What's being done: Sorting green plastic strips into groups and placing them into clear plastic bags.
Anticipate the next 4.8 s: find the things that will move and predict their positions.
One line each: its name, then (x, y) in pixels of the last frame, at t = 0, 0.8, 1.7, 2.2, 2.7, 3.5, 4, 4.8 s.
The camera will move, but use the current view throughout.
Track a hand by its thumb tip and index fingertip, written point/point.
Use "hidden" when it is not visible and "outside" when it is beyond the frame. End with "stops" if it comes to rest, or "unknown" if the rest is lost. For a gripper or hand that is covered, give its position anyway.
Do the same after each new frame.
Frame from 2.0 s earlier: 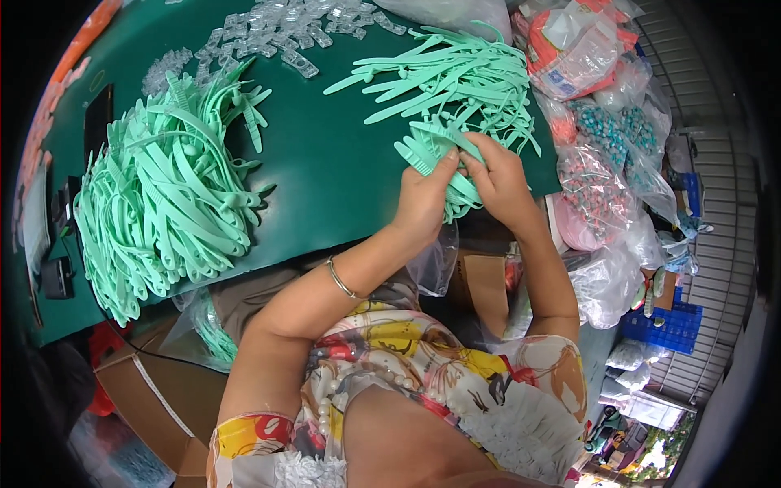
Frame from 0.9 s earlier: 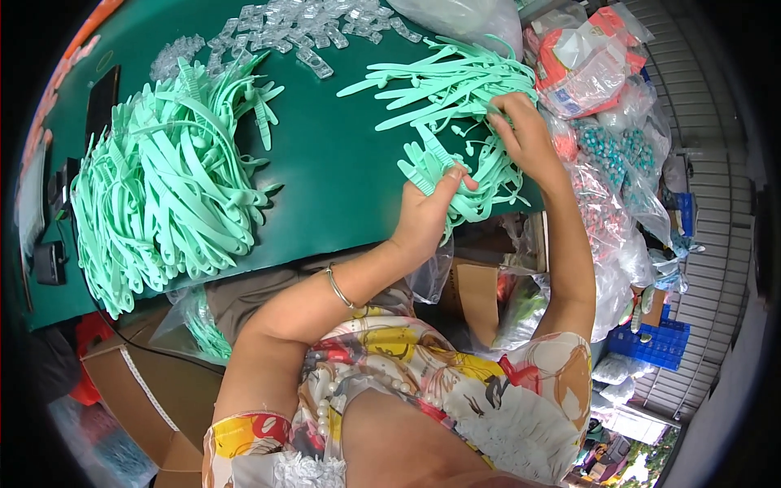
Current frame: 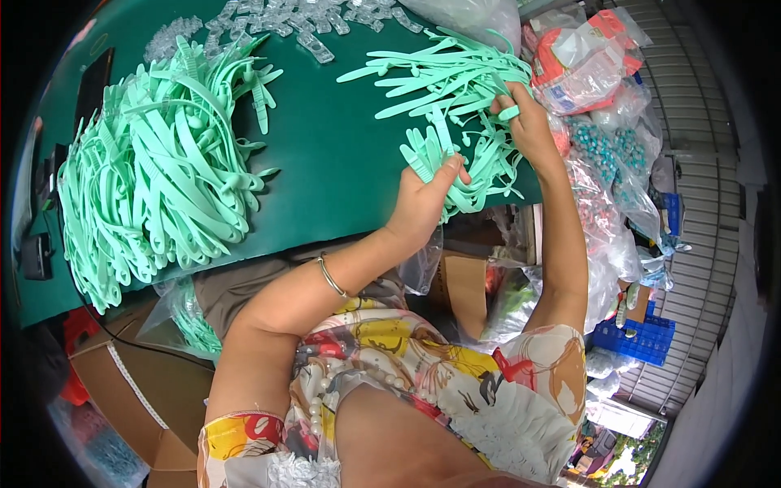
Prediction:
green plastic strip: (508, 112) (502, 101) (501, 133) (502, 128) hidden hidden hidden hidden
left hand: (455, 161)/(461, 163) (456, 160)/(465, 173) (470, 132)/(466, 126) (470, 141)/(470, 128) (482, 157)/(481, 140) (474, 159)/(480, 156) (467, 152)/(463, 143) (471, 159)/(468, 154)
right hand: (500, 103)/(500, 88) (490, 108)/(494, 93) (486, 144)/(488, 131) (486, 136)/(487, 124) (467, 143)/(467, 129) (472, 128)/(477, 108) (480, 138)/(482, 126) (501, 129)/(499, 120)

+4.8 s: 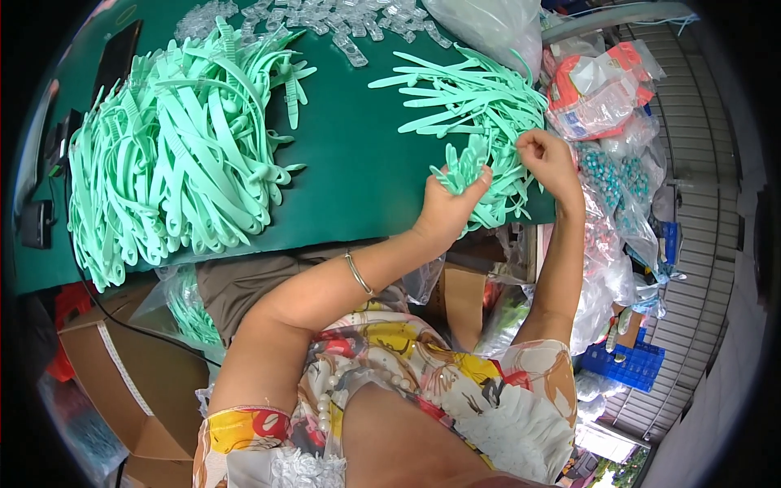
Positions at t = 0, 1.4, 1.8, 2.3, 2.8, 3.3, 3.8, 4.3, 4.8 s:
bundle of green plastic strips: (478, 183) (476, 189) (475, 170) (473, 162) (468, 158) (468, 156) (476, 155) (482, 130) (459, 133)
small bunch of green plastic strips: (443, 120) (457, 123) (508, 144) hidden hidden hidden hidden hidden hidden
small bunch of green plastic strips: (427, 74) (427, 74) (427, 74) (427, 74) (424, 73) (417, 71) (448, 24) (600, 48) hidden
left hand: (487, 174)/(485, 170) (488, 186)/(488, 178) (486, 164)/(479, 146) (490, 140)/(482, 127) (475, 137)/(469, 129) (478, 141)/(473, 135) (484, 138)/(482, 132) (486, 93)/(478, 83) (467, 91)/(464, 87)
right hand: (516, 149)/(515, 139) (461, 133)/(451, 118) (497, 141)/(496, 128) (489, 149)/(485, 124) (445, 69)/(441, 54) (424, 68)/(417, 57) (452, 41)/(446, 31) (586, 43)/(582, 37) (486, 113)/(478, 98)

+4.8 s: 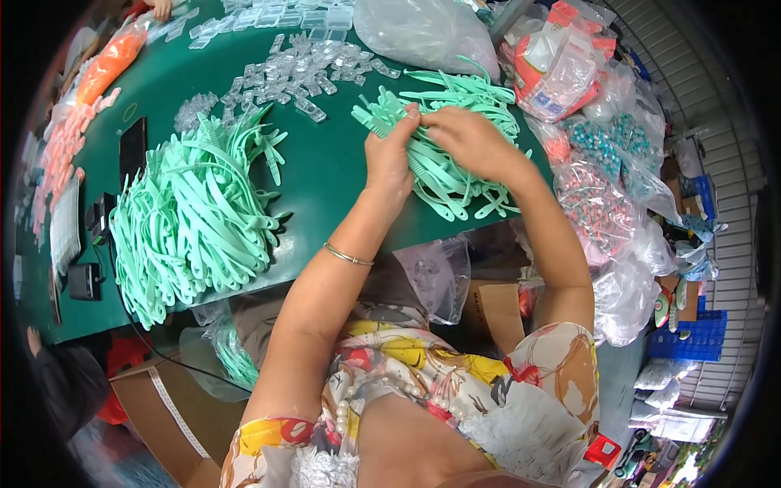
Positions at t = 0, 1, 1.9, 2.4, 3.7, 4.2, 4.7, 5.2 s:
bundle of green plastic strips: (422, 151) (413, 80) (299, 48) (273, 50) (276, 74) (345, 135) (340, 150) (342, 146)
green plastic strip: hidden hidden hidden hidden (387, 126) (410, 87) (408, 109) (391, 121)
left hand: (414, 112)/(413, 109) (400, 11)/(406, 17) outside outside outside (368, 52)/(373, 53) (353, 77)/(363, 75) (343, 75)/(354, 74)
right hand: (441, 125)/(431, 114) (463, 121)/(455, 103) (463, 106)/(453, 91) (338, 133)/(317, 105) (428, 130)/(411, 117) (434, 71)/(400, 52) (404, 80)/(382, 59) (370, 98)/(360, 80)

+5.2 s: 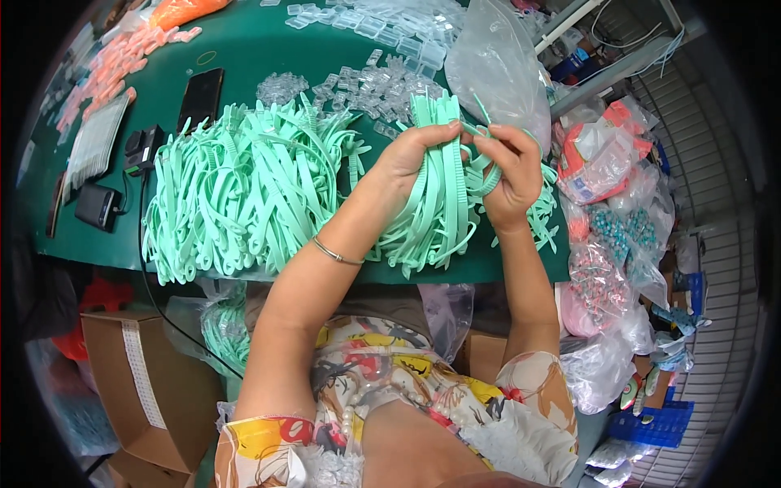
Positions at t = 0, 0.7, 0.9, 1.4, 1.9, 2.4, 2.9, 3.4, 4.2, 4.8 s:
bundle of green plastic strips: (434, 181) (439, 174) (431, 169) (426, 160) (409, 179) (407, 191) (402, 200) (399, 199) (409, 208) (398, 212)
green plastic strip: (491, 178) (465, 174) (459, 174) (436, 156) (421, 170) (412, 179) (401, 200) (399, 211) hidden hidden
green plastic strip: hidden hidden hidden hidden (430, 153) (430, 153) (430, 153) (430, 153) (414, 144) hidden
left hand: (458, 122)/(463, 124) (471, 135)/(476, 125) (458, 126)/(463, 114) (451, 112)/(443, 94) (439, 134)/(438, 127) (423, 119)/(427, 108) (415, 137)/(415, 123) (407, 147)/(413, 132) (427, 153)/(429, 146) (409, 153)/(407, 141)
right hand: (476, 152)/(481, 137) (492, 181)/(488, 157) (469, 172)/(469, 162) (461, 168)/(479, 130) (386, 204)/(408, 140) (522, 221)/(534, 202) (512, 206)/(519, 179) (526, 192)/(518, 159) (450, 174)/(448, 163) (513, 216)/(511, 209)

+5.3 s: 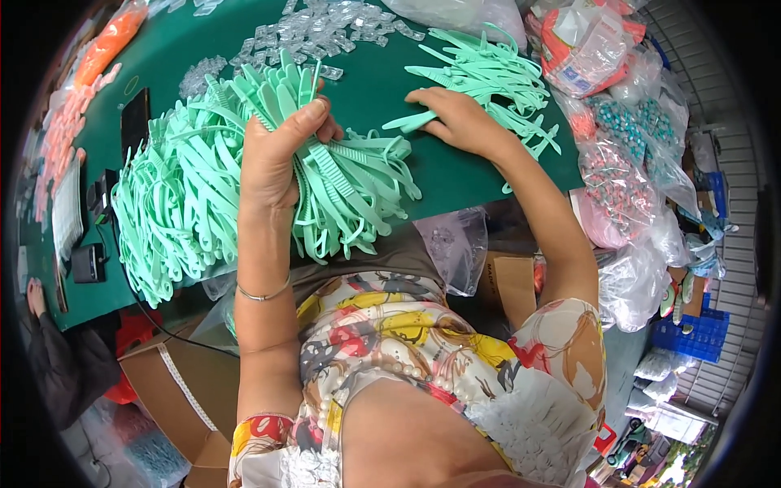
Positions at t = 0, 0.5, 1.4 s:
bundle of green plastic strips: (323, 159) (339, 157) hidden
green plastic strip: (421, 120) (516, 87) (479, 99)
left hand: (323, 105)/(323, 81) (346, 98)/(349, 81) unknown
right hand: (421, 119)/(417, 104) (485, 82)/(477, 72) (490, 102)/(484, 90)

